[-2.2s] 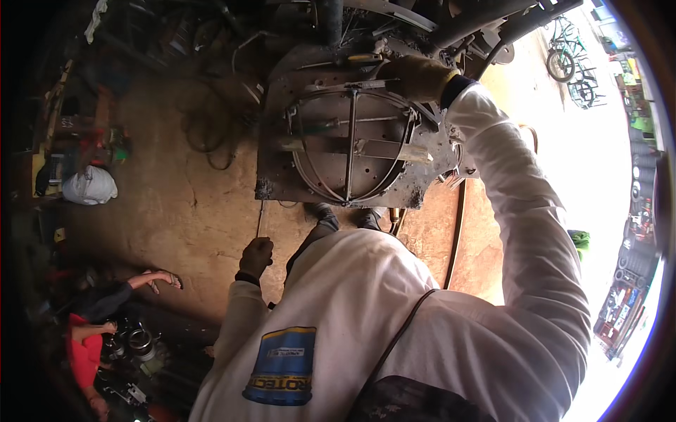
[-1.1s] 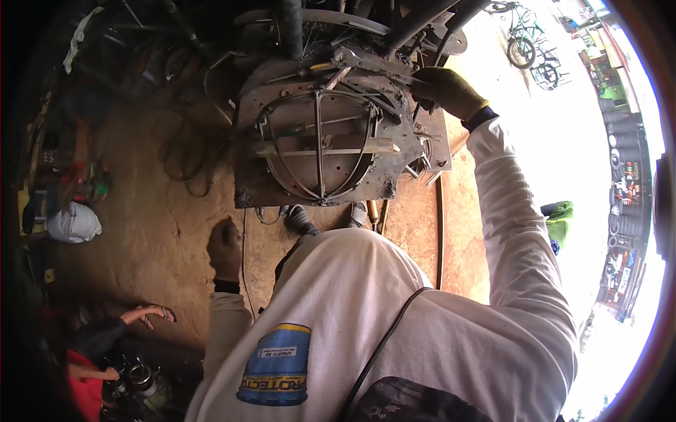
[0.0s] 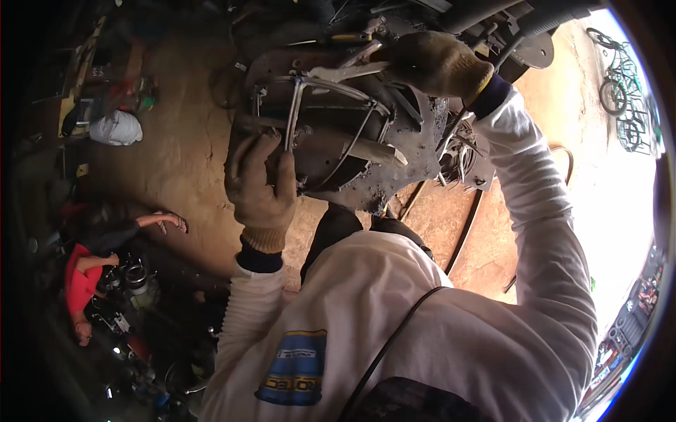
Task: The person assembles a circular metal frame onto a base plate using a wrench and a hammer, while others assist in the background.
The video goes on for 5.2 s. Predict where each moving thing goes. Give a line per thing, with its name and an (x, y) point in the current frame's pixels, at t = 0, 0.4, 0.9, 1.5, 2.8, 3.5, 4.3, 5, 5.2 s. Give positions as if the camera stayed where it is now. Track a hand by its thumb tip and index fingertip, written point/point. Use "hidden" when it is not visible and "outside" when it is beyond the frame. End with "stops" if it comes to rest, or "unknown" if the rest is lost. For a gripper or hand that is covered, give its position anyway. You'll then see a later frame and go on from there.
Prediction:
large silver open-ended wrench: (357, 71) (335, 105) (331, 101) (334, 103) (334, 102) (345, 90) (351, 91) (310, 71) (304, 72)
left hand: (283, 154)/(272, 137) (290, 150)/(281, 138) (286, 148)/(280, 137) (290, 146)/(282, 135) (284, 140)/(279, 130) (311, 101)/(294, 108) (314, 97)/(299, 112) (314, 102)/(300, 113) (309, 111)/(299, 108)
right hand: (388, 73)/(380, 57) (367, 89)/(351, 81) (354, 86)/(339, 78) (360, 85)/(342, 78) (352, 83)/(333, 82) (357, 76)/(339, 44) (371, 48)/(362, 20) (292, 30)/(288, 34) (289, 32)/(285, 31)

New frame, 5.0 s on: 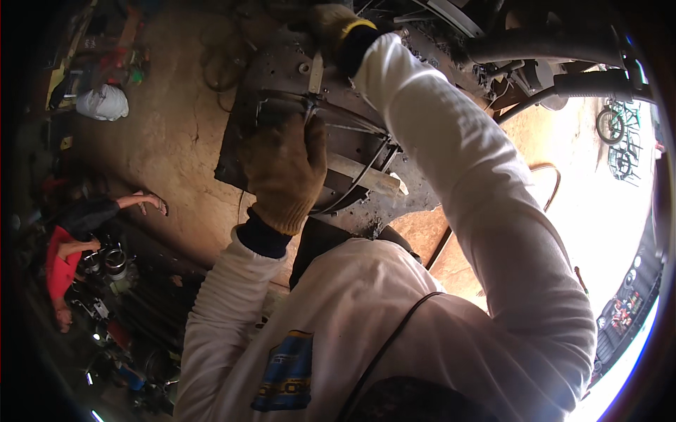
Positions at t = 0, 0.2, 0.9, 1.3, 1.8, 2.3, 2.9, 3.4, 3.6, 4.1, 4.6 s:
large silver open-ended wrench: (316, 76) (310, 76) (364, 111) (365, 120) (365, 121) (365, 122) (288, 79) (299, 72) (319, 79) (362, 106) (363, 112)
left hand: (322, 122)/(305, 131) (314, 129)/(304, 125) (274, 118)/(288, 108) (282, 118)/(288, 109) (293, 118)/(293, 114) (301, 118)/(297, 117) (305, 132)/(305, 119) (302, 128)/(301, 114) (264, 125)/(266, 104) (262, 125)/(265, 104) (269, 124)/(274, 104)
right hand: (303, 27)/(298, 30) (300, 29)/(295, 27) (428, 66)/(421, 58) (402, 94)/(410, 67) (399, 109)/(407, 76) (404, 89)/(399, 71) (302, 30)/(298, 26) (293, 18)/(293, 14) outside (427, 56)/(413, 58) (419, 64)/(408, 60)

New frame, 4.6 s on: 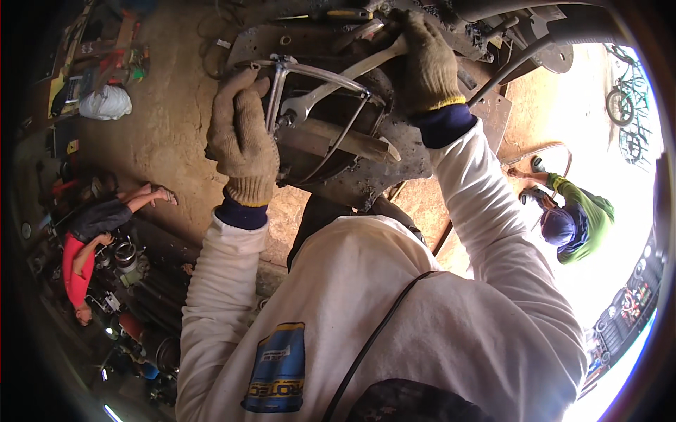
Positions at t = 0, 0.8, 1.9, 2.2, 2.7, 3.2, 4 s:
large silver open-ended wrench: (346, 76) (286, 56) (339, 69) (344, 74) (313, 63) (275, 42) (343, 75)
left hand: (245, 94)/(251, 75) (275, 98)/(275, 81) (234, 95)/(240, 72) (242, 92)/(245, 73) (266, 93)/(262, 80) (268, 94)/(267, 79) (255, 90)/(256, 75)
right hand: (400, 23)/(389, 21) (275, 12)/(272, 9) (394, 7)/(385, 6) (384, 44)/(384, 19) (310, 0)/outside outside (403, 11)/(386, 13)

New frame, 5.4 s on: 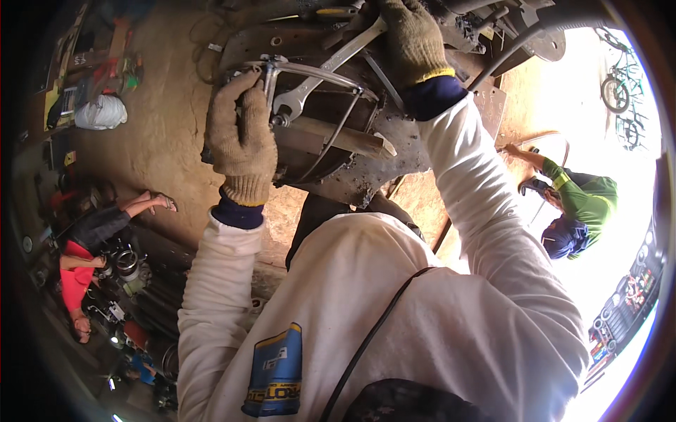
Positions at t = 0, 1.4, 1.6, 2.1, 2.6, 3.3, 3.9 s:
right hand: outside/(368, 1) outside outside/(352, 4) (398, 10)/(374, 7) (406, 10)/(381, 9) (396, 23)/(377, 21) (376, 16)/(359, 15)

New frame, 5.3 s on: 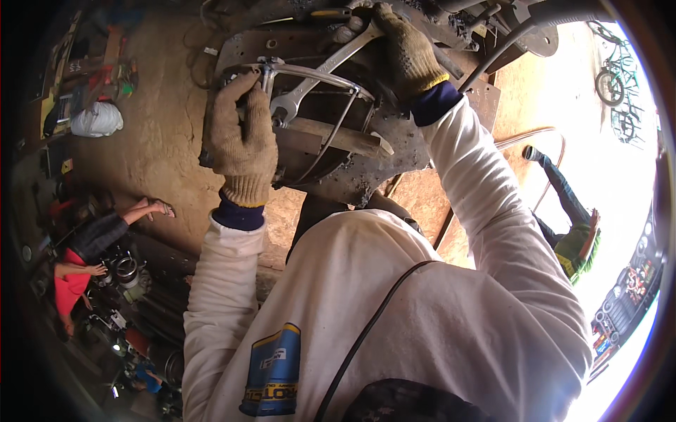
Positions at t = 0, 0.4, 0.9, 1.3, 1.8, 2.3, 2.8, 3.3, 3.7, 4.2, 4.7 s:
large silver open-ended wrench: (326, 69) (332, 73) (339, 80) (336, 76) (336, 77) (331, 75) (313, 68) (261, 58) (308, 31) (331, 69) (337, 80)
left hand: (257, 92)/(252, 77) (259, 92)/(252, 77) (259, 93)/(252, 77) (252, 94)/(251, 79) (233, 98)/(238, 80) (236, 96)/(240, 79) (260, 93)/(253, 79) (269, 94)/(261, 82) (242, 96)/(239, 78) (227, 98)/(230, 79) (234, 97)/(237, 80)
right hand: (385, 4)/(366, 4) (390, 14)/(365, 12) (400, 39)/(375, 31) (374, 55)/(375, 27) (401, 30)/(372, 24) (363, 47)/(356, 28) (338, 8)/(321, 11) (227, 18)/(232, 13) outside outside/(369, 9) (377, 66)/(377, 36)

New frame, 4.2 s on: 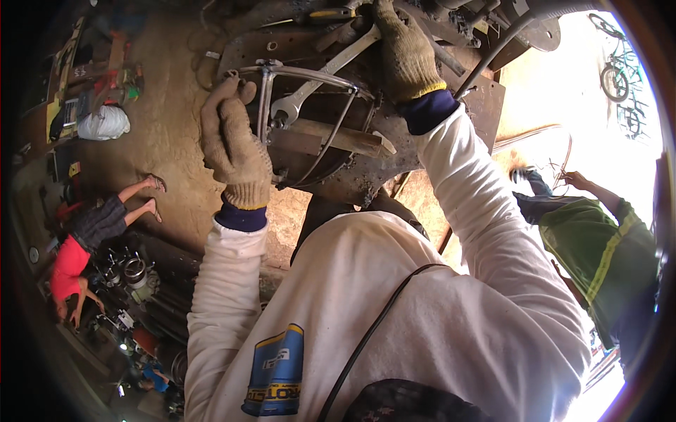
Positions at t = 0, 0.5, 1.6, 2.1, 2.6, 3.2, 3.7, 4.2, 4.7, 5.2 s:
large silver open-ended wrench: (330, 70) (337, 81) (290, 53) (258, 54) (334, 58) (334, 68) (343, 84) (325, 71) (269, 59) (289, 36)
left hand: (227, 102)/(230, 83) (234, 100)/(237, 83) (248, 96)/(249, 82) (246, 94)/(247, 81) (240, 101)/(244, 85) (240, 98)/(244, 83) (247, 98)/(247, 85) (250, 95)/(248, 82) stops
right hand: outside/(364, 8) (376, 65)/(375, 35) (287, 29)/(271, 12) (229, 16)/(238, 16) (369, 3)/(351, 21) (370, 50)/(357, 42) (390, 82)/(376, 66) (367, 66)/(343, 37) (266, 38)/(251, 33) outside

